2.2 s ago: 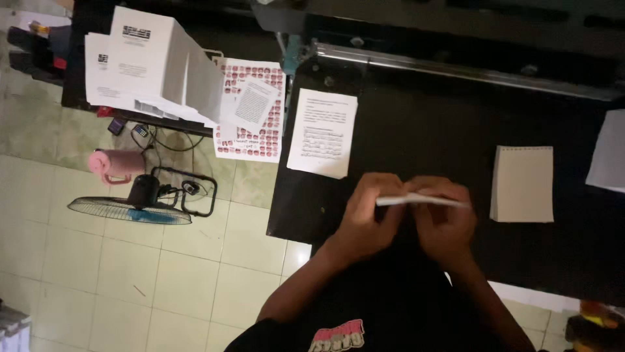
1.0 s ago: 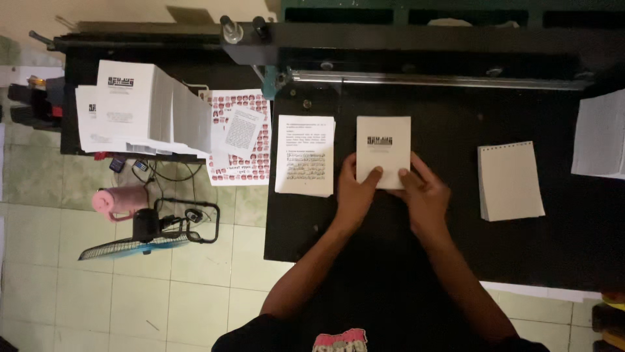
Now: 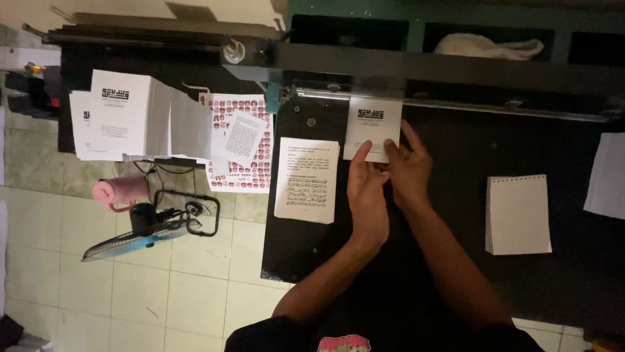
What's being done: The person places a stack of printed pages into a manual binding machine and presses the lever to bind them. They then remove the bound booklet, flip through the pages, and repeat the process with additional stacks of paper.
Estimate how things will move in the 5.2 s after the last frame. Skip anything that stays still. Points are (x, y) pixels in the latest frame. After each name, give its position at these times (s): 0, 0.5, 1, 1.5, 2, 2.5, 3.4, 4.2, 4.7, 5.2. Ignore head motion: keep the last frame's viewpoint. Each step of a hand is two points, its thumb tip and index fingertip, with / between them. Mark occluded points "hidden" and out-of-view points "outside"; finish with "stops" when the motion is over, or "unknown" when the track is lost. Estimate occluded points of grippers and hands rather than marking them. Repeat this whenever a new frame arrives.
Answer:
page stack with black logo cover: (373, 129) (373, 129) (376, 130) (396, 149) (534, 229) (526, 226) stops
stack of printed text pages: (308, 180) (308, 180) (308, 180) (308, 180) (308, 180) (310, 177) (350, 154) (399, 227) (401, 213) (386, 152)
left hand: (387, 176)/(371, 150) (388, 167)/(369, 138) (387, 177)/(374, 143) (387, 219)/(384, 201) (384, 230)/(379, 223) (358, 229)/(359, 217) (359, 222)/(374, 210) (385, 236)/(385, 233) (384, 225)/(380, 221) (378, 190)/(360, 175)
right hand: (390, 146)/(406, 128) (388, 144)/(403, 124) (390, 144)/(404, 126) (413, 176)/(423, 166) (506, 253)/(518, 249) (310, 238)/(311, 222) (382, 200)/(381, 189) (397, 237)/(406, 233) (401, 227)/(405, 219) (401, 178)/(417, 159)

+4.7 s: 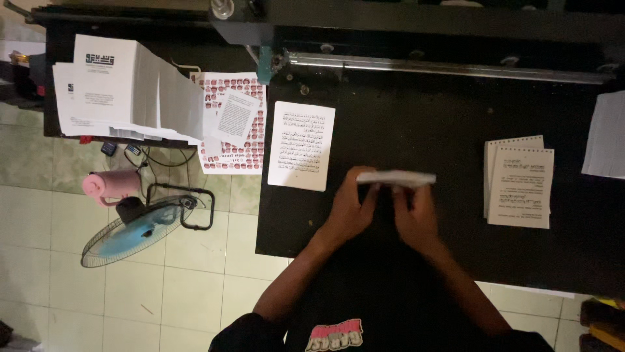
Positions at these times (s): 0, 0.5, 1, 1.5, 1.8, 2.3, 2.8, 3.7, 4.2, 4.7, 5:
stack of printed text pages: (395, 178) (379, 119) (369, 98) (368, 96) (367, 94) (387, 118) (529, 182) stops
stack of Arabic script pages: (301, 146) (301, 146) (301, 146) (301, 146) (301, 146) (301, 146) (301, 146) (300, 140) (311, 134) (398, 169) (399, 193)
left hand: (378, 189)/(375, 185) (372, 152)/(353, 142) (378, 149)/(366, 130) (381, 146)/(367, 115) (384, 146)/(367, 113) (369, 182)/(363, 162) (365, 187)/(367, 174) (349, 193)/(347, 185) (369, 193)/(368, 183) (379, 184)/(375, 173) (383, 195)/(383, 192)
right hand: (396, 191)/(400, 183) (395, 142)/(411, 123) (382, 114)/(397, 96) (381, 113)/(396, 94) (380, 113)/(396, 95) (403, 143)/(418, 126) (527, 213)/(527, 198) (289, 193)/(288, 183) (337, 156)/(332, 150) (404, 217)/(421, 193) (393, 197)/(403, 192)

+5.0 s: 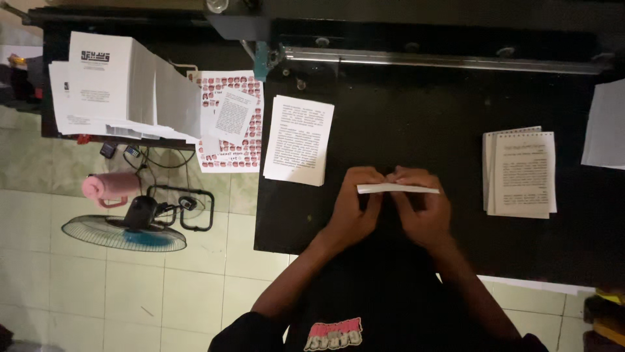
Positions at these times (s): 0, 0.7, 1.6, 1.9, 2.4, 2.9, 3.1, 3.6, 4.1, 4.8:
stack of Arabic script pages: (397, 189) (397, 184) (364, 98) (366, 95) (351, 137) (296, 143) (293, 139) (356, 174) (409, 186) (407, 184)
left hand: (380, 190)/(380, 186) (373, 187)/(376, 184) (363, 152)/(342, 142) (363, 154)/(343, 141) (327, 174)/(307, 150) (280, 166)/(246, 133) (283, 165)/(250, 133) (339, 197)/(314, 161) (387, 185)/(387, 180) (393, 188)/(392, 182)
right hand: (391, 192)/(400, 186) (388, 187)/(399, 182) (379, 123)/(392, 106) (380, 122)/(393, 104) (378, 172)/(393, 141) (314, 175)/(325, 138) (310, 174)/(320, 141) (369, 204)/(377, 185) (398, 187)/(410, 183) (400, 190)/(405, 185)

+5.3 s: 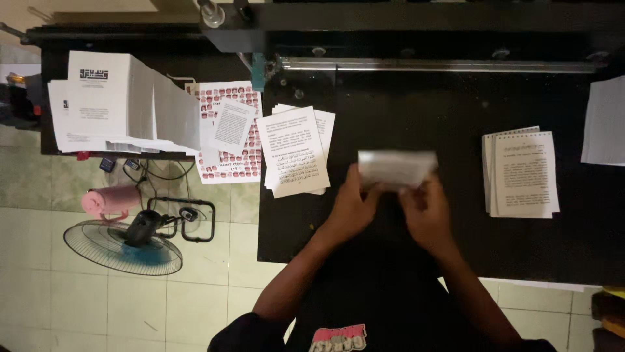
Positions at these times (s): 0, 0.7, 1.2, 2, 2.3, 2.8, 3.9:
stack of Arabic script pages: (396, 169) (360, 97) (360, 91) (366, 95) (369, 103) (574, 150) (488, 194)
left hand: (380, 191)/(374, 178) (368, 160)/(349, 149) (373, 137)/(361, 112) (379, 134)/(364, 100) (383, 146)/(372, 119) (377, 194)/(383, 186) (328, 198)/(328, 186)
right hand: (403, 197)/(412, 185) (380, 124)/(392, 107) (377, 112)/(388, 94) (375, 110)/(386, 90) (380, 115)/(389, 98) (553, 191)/(574, 178) (288, 197)/(281, 180)

